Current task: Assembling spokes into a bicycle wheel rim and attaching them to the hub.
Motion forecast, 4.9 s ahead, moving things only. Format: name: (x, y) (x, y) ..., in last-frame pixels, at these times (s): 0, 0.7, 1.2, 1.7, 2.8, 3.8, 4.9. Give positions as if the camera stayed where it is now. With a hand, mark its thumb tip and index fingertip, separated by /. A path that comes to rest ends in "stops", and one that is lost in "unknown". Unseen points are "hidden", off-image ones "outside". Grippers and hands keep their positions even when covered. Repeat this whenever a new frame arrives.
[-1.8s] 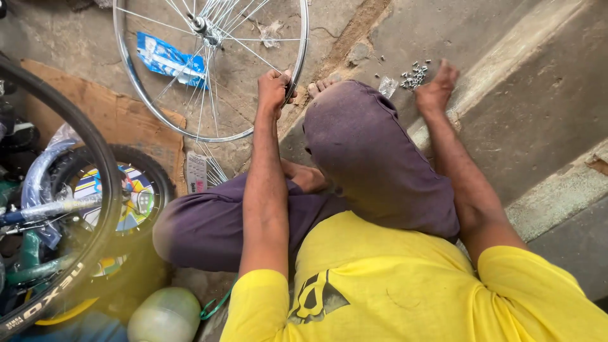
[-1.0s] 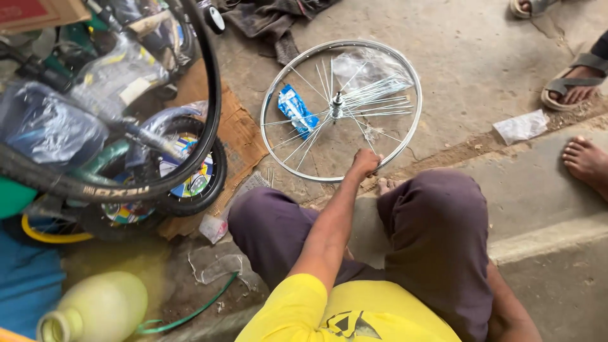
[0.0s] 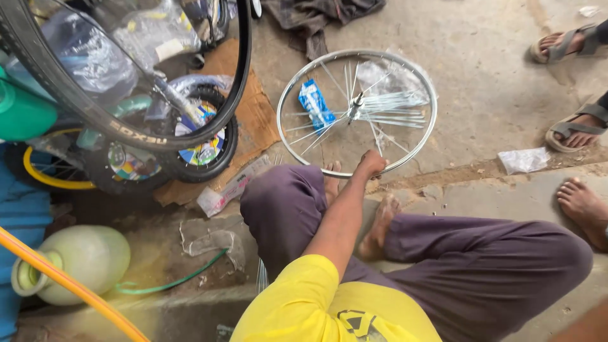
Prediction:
silver spoked bicycle wheel: (356, 112) (359, 130) (359, 136) stops
left hand: (390, 160)/(383, 169) (397, 163)/(391, 168) (400, 168)/(395, 172) stops

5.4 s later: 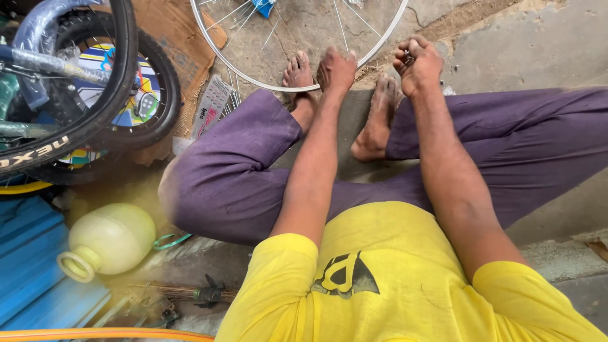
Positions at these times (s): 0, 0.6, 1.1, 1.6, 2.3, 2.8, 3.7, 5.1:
silver spoked bicycle wheel: (299, 14) (302, 6) (305, 16) (303, 16) outside outside outside outside
left hand: (355, 51)/(344, 54) (375, 50)/(378, 35) (382, 51)/(379, 40) (382, 53)/(379, 39) (382, 53)/(380, 40) (387, 55)/(382, 42) (390, 53)/(386, 39) (368, 71)/(360, 67)
right hand: (415, 41)/(412, 33) (399, 48)/(400, 43) (391, 53)/(392, 48) (389, 51)/(390, 45) (391, 51)/(390, 49) (396, 39)/(397, 38) (397, 42)/(397, 40) (423, 41)/(428, 32)

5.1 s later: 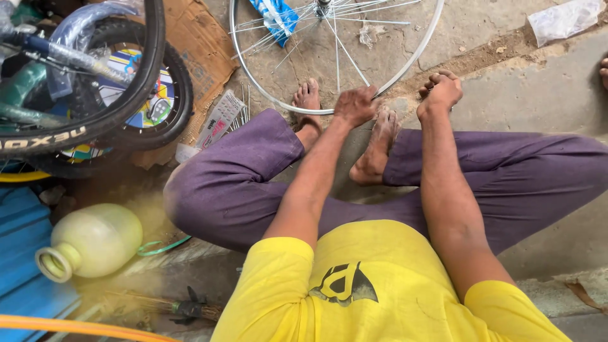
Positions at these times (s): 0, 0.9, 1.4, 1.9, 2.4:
handful of small metal spoke nipples: hidden (428, 93) (427, 111) (428, 115) hidden
left hand: (383, 97)/(375, 93) (366, 53)/(357, 57) (344, 10)/(344, 8) (328, 5)/(335, 3) (352, 34)/(355, 32)
right hand: (436, 78)/(441, 70) (438, 84)/(435, 74) (430, 98)/(428, 91) (429, 100)/(427, 93) (416, 88)/(415, 89)

